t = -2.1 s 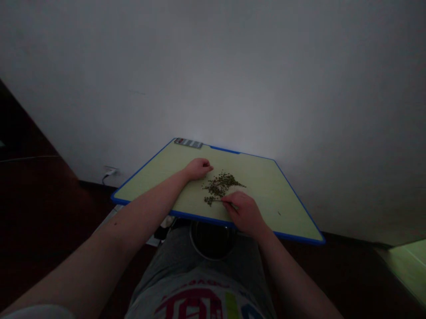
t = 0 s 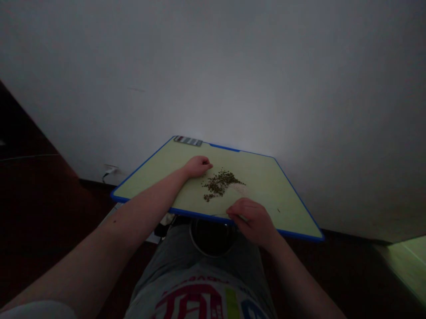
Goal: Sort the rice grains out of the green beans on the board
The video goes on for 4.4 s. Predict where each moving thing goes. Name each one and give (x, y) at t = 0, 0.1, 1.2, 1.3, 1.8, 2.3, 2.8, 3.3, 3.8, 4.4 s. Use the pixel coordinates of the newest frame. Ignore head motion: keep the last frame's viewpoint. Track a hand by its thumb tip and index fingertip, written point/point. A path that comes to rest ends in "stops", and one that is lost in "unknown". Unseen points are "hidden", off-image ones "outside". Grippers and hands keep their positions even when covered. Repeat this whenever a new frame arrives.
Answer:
clear plastic protractor: (225, 214) (219, 210) (203, 211) (211, 209) (223, 206) (229, 206) (240, 200) (240, 196) (239, 193) (234, 197)
right hand: (232, 215)/(226, 215) (228, 212)/(221, 213) (207, 227)/(202, 219) (213, 224)/(208, 216) (227, 219)/(220, 212) (234, 216)/(228, 211) (246, 209)/(240, 204) (244, 200)/(239, 197) (244, 197)/(239, 194) (239, 202)/(233, 200)

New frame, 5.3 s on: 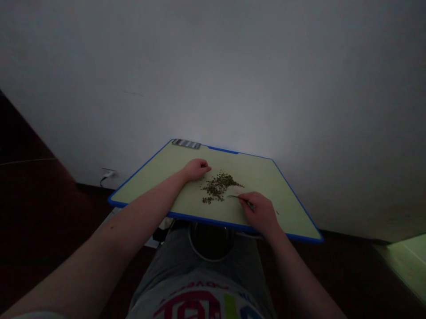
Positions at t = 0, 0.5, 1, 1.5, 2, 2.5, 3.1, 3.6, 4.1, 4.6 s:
clear plastic protractor: (236, 198) (239, 198) (233, 210) (237, 207) (236, 205) (237, 205) (241, 199) (239, 207) (240, 203) (232, 207)
right hand: (243, 201)/(238, 198) (244, 203)/(239, 199) (241, 216)/(231, 212) (242, 215)/(235, 211) (241, 214)/(234, 210) (241, 214)/(234, 211) (247, 205)/(239, 199) (247, 213)/(238, 209) (248, 211)/(239, 207) (240, 213)/(230, 210)

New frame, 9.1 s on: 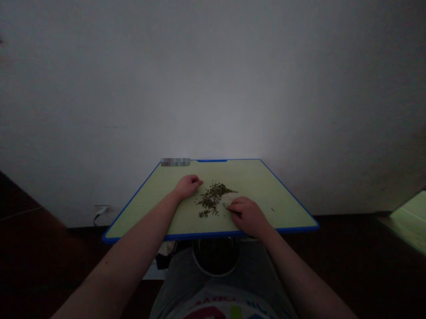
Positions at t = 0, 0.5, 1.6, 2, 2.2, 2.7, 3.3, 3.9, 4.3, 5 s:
clear plastic protractor: (228, 208) (223, 215) (221, 213) (216, 215) (216, 214) (227, 209) (214, 217) (214, 218) (205, 219) (218, 223)
right hand: (234, 214)/(226, 211) (233, 219)/(222, 218) (229, 215)/(219, 214) (225, 217)/(216, 218) (224, 217)/(215, 216) (234, 210)/(229, 200) (222, 220)/(214, 209) (223, 220)/(216, 209) (213, 220)/(205, 212) (226, 225)/(221, 213)

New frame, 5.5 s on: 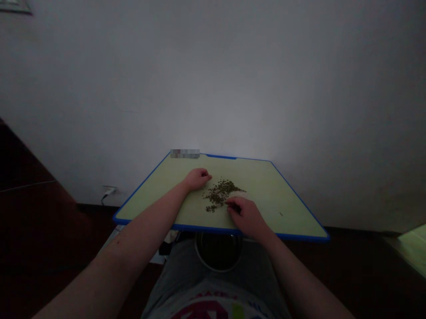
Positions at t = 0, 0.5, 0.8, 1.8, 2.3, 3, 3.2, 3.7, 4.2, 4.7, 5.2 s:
clear plastic protractor: (226, 205) (222, 204) (219, 204) (214, 217) (223, 221) (219, 221) (224, 221) (205, 222) (237, 212) (231, 210) (207, 222)
right hand: (230, 209)/(225, 203) (228, 209)/(222, 203) (224, 208)/(218, 203) (223, 216)/(213, 208) (234, 221)/(224, 212) (230, 219)/(220, 211) (233, 221)/(226, 214) (210, 237)/(201, 228) (246, 220)/(236, 213) (242, 220)/(230, 212) (216, 234)/(205, 226)

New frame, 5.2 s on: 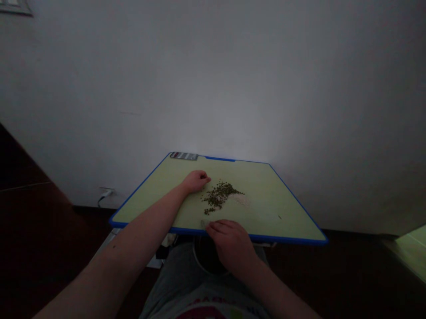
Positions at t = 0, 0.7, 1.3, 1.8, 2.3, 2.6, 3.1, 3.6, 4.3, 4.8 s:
clear plastic protractor: (205, 225) (232, 215) (235, 211) (233, 211) (234, 215) (223, 218) (236, 211) (220, 219) (232, 216) (233, 214)
right hand: (214, 237)/(203, 229) (243, 228)/(232, 219) (246, 221)/(234, 212) (245, 222)/(233, 213) (244, 221)/(233, 215) (235, 229)/(222, 220) (246, 222)/(235, 214) (230, 223)/(220, 220) (240, 220)/(232, 215) (241, 218)/(235, 212)

